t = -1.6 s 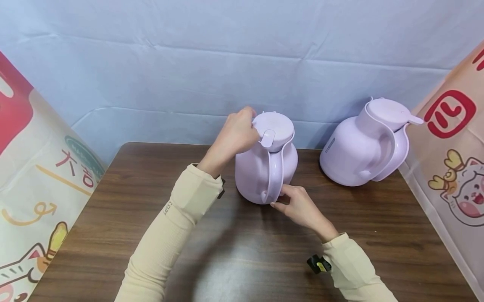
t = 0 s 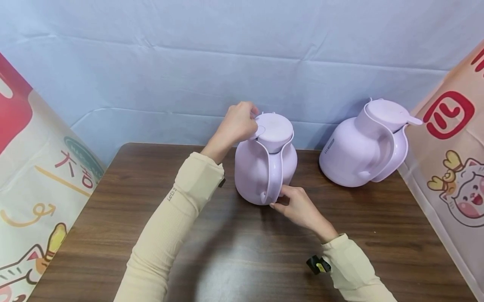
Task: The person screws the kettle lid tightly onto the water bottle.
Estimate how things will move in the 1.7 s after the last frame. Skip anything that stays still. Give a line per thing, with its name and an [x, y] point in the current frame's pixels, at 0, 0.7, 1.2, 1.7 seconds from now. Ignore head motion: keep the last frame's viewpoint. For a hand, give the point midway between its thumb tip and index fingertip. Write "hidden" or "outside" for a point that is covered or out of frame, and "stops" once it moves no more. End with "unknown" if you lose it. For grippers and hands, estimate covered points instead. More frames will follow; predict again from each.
left hand: [259, 120] [250, 129] [249, 136] unknown

